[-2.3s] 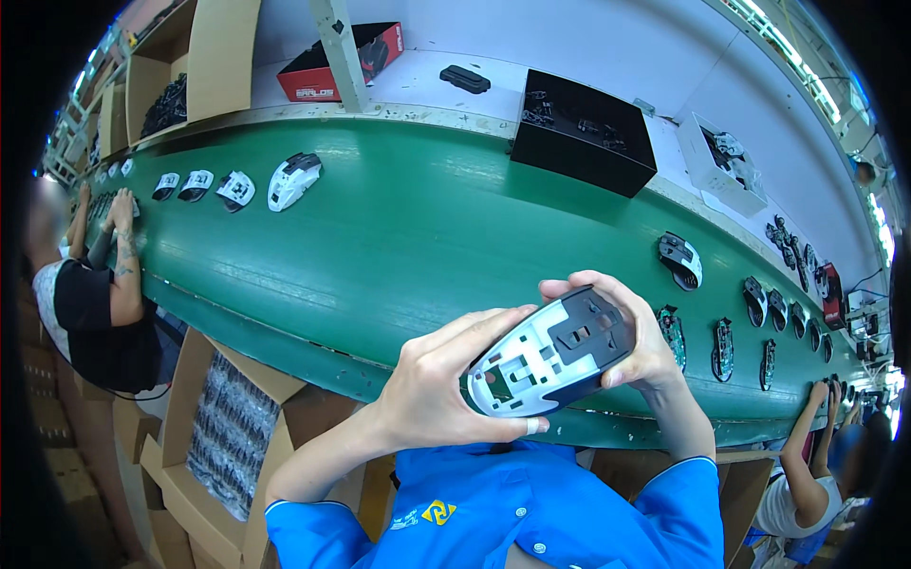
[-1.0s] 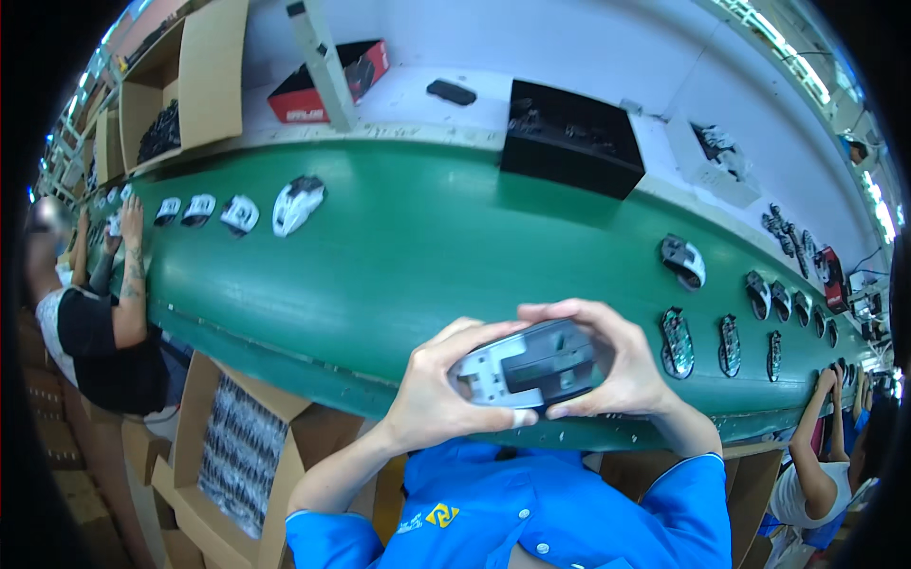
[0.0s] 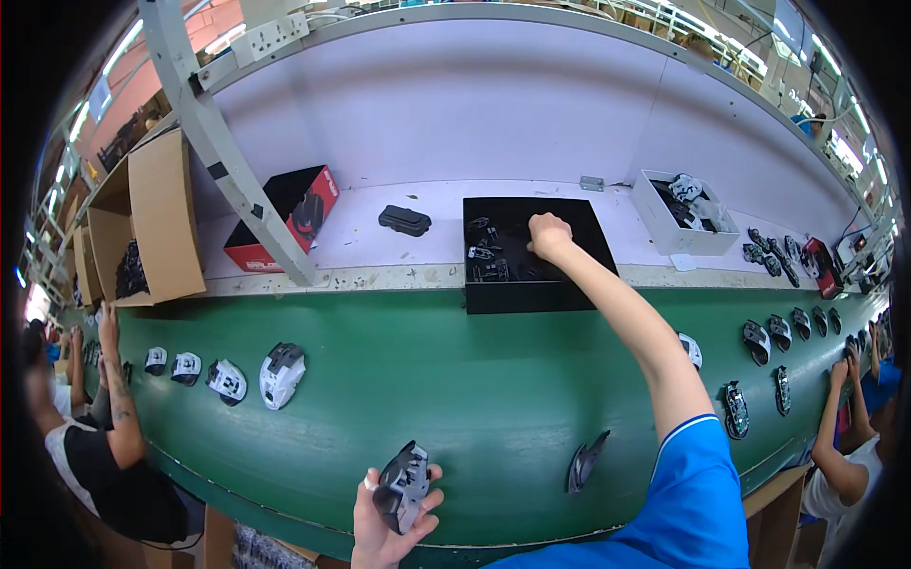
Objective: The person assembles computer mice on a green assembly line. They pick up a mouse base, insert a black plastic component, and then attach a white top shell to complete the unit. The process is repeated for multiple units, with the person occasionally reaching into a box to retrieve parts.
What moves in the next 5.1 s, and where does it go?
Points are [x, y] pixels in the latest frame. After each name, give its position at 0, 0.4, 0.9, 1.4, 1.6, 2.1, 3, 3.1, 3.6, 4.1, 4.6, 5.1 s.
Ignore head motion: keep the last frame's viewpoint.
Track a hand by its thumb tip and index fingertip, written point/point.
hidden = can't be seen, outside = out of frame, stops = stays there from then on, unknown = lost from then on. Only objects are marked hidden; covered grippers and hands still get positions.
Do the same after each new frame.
white and black mouse shell: [403, 486] [420, 495] [531, 554] [558, 564] [560, 563] [563, 558] [561, 523] [563, 521] [564, 523] [571, 530] [572, 532] [616, 344]
white and black mouse shell: [282, 374] [282, 374] [282, 374] [282, 374] [282, 374] [282, 374] [282, 374] [282, 374] [282, 374] [282, 374] [282, 374] [306, 366]
small black plastic insert: hidden [532, 321] [535, 558] [564, 561] [564, 560] [565, 546] [567, 511] [568, 510] [574, 513] [577, 521] [583, 524] hidden
left hand: [347, 468]/[413, 458] [367, 518]/[450, 458] [514, 528]/[550, 525] [556, 550]/[566, 510] [549, 559]/[562, 501] [556, 545]/[557, 508] [533, 521]/[539, 494] [535, 522]/[545, 491] [531, 534]/[527, 495] [534, 539]/[535, 510] [544, 548]/[533, 511] [314, 384]/[271, 351]
right hand: [527, 248]/[539, 233] [562, 319]/[548, 304] [587, 544]/[561, 552] [618, 561]/[596, 560] [613, 561]/[589, 561] [584, 552]/[570, 505] [553, 515]/[601, 454] [556, 513]/[600, 452] [558, 519]/[594, 456] [557, 523]/[594, 476] [566, 520]/[597, 473] [633, 362]/[618, 337]

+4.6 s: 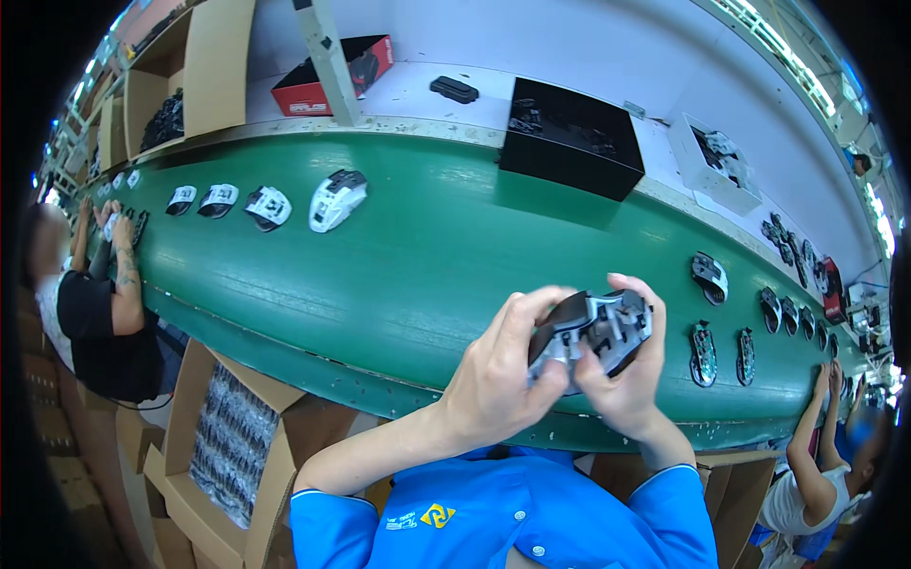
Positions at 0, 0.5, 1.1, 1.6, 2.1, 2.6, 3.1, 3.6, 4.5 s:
white and black mouse shell: [589, 334] [638, 227] [659, 240] stops
white and black mouse shell: [337, 201] [340, 193] [466, 253] [527, 311] [536, 316] [564, 321] [567, 336] [588, 343] [517, 346]
curved black side panel: hidden [626, 346] [641, 332] [570, 368] [551, 381] [541, 371] [568, 393] [564, 411] [541, 404]
left hand: [555, 359]/[557, 287] [343, 212]/[308, 178] [450, 255]/[464, 261] [522, 415]/[508, 259] [522, 411]/[498, 270] [512, 408]/[487, 292] [518, 421]/[512, 296] [536, 429]/[533, 305] [519, 418]/[515, 317]
right hand: [577, 343]/[618, 279] [647, 262]/[639, 229] [641, 359]/[644, 333] [601, 350]/[588, 332] [580, 373]/[573, 343] [578, 369]/[580, 327] [585, 392]/[584, 278] [598, 407]/[566, 258] [560, 418]/[534, 297]

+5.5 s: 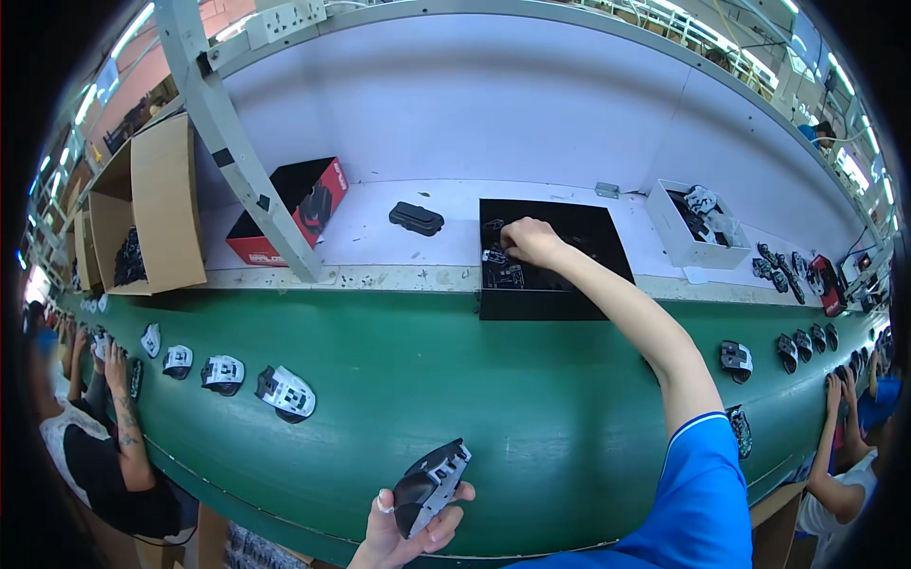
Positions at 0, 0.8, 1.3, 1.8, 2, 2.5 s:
white and black mouse shell: [431, 486] [483, 500] [530, 520] [542, 537] [537, 542] [548, 551]
small black plastic insert: hidden [588, 385] [550, 538] [545, 536] [536, 544] [547, 547]
left hand: [366, 490]/[452, 474] [441, 504]/[510, 483] [532, 557]/[524, 484] [538, 549]/[515, 493] [532, 548]/[515, 494] [541, 557]/[538, 500]
right hand: [512, 252]/[511, 243] [589, 384]/[569, 363] [555, 549]/[554, 523] [540, 541]/[553, 527] [555, 552]/[551, 540] [581, 549]/[567, 550]

